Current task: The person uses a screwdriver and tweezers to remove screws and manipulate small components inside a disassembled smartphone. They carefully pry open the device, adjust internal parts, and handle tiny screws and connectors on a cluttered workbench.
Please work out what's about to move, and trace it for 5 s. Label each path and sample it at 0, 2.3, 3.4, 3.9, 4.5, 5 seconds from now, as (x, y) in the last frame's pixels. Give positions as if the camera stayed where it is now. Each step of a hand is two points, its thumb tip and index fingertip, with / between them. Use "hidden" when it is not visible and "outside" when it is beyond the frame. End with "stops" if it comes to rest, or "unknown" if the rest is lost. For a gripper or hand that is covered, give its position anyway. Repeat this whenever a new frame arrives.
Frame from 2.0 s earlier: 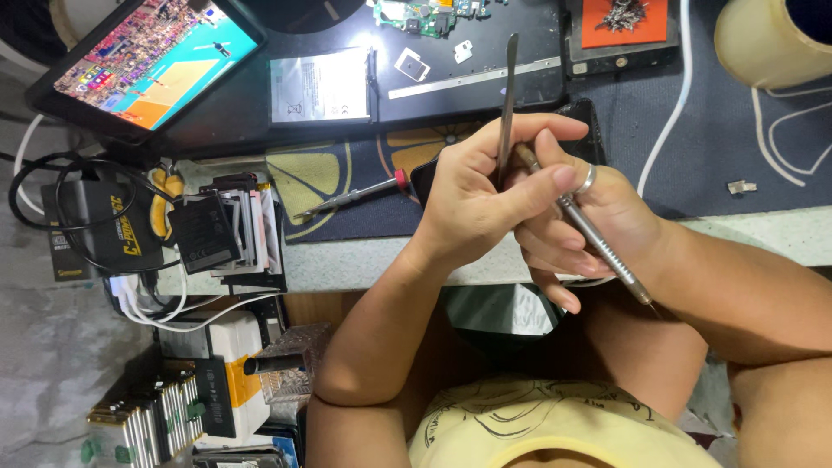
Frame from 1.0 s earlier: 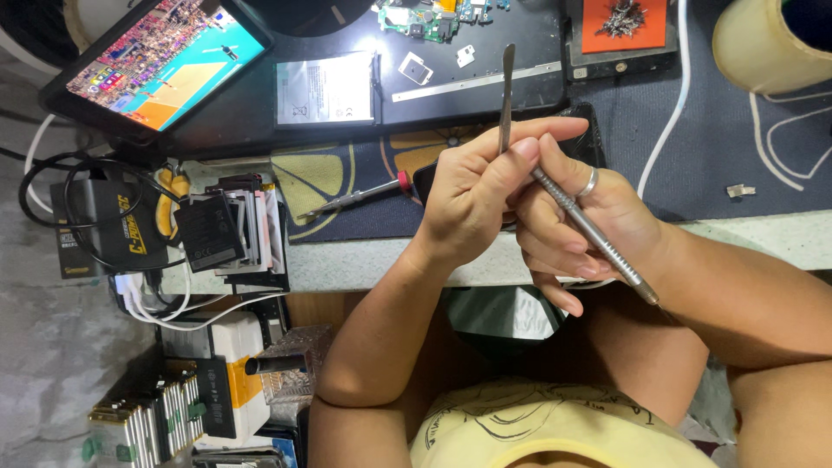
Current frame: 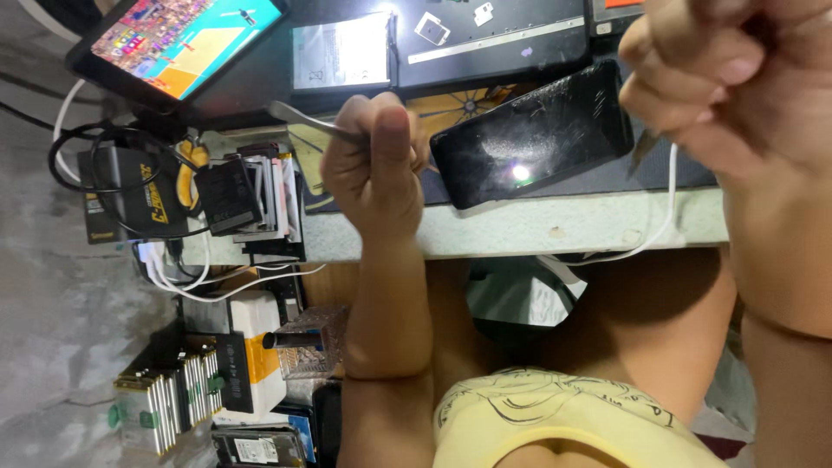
flat metal pry tool: (354, 137) (478, 156) (473, 183) (471, 193) (483, 200) (487, 201)
metal-handled precision knife: (658, 127) (735, 53) hidden (667, 86) (686, 95) (701, 87)
black smartphone with cracked screen: (530, 135) (583, 125) (576, 132) (567, 134) (577, 137) (577, 139)
left hand: (397, 118)/(399, 151) (497, 155)/(479, 110) (491, 138)/(481, 117) (503, 156)/(477, 126) (500, 158)/(483, 134) (500, 157)/(484, 138)
right hand: outside/(744, 44) (755, 15)/(746, 40) unknown

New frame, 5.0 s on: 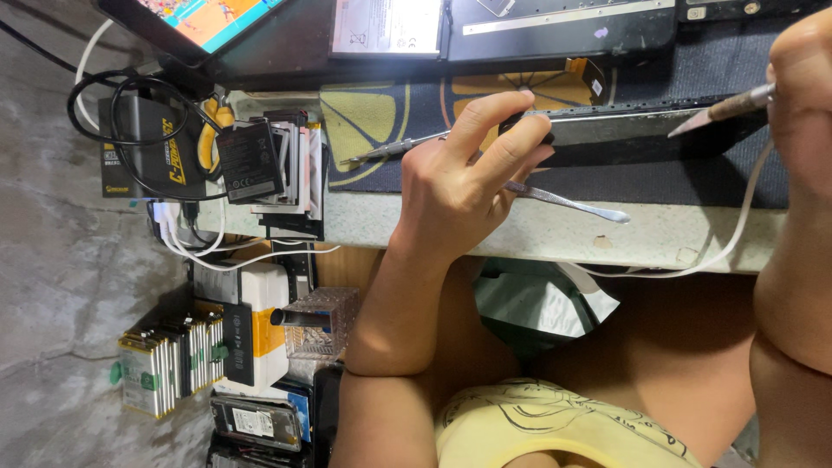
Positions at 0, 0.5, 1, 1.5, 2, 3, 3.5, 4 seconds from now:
flat metal pry tool: (533, 194) (538, 193) (551, 189) stops
metal-handled precision knife: (767, 94) (782, 92) (772, 87) (758, 101) (780, 101) (784, 102) (787, 99) (801, 90)
right hand: (780, 66)/(765, 93) (824, 65)/(805, 90) outside/(814, 78) (825, 64)/(811, 85) (805, 74)/(790, 94) (824, 70)/(809, 84) (812, 73)/(794, 89) (827, 73)/(821, 84)

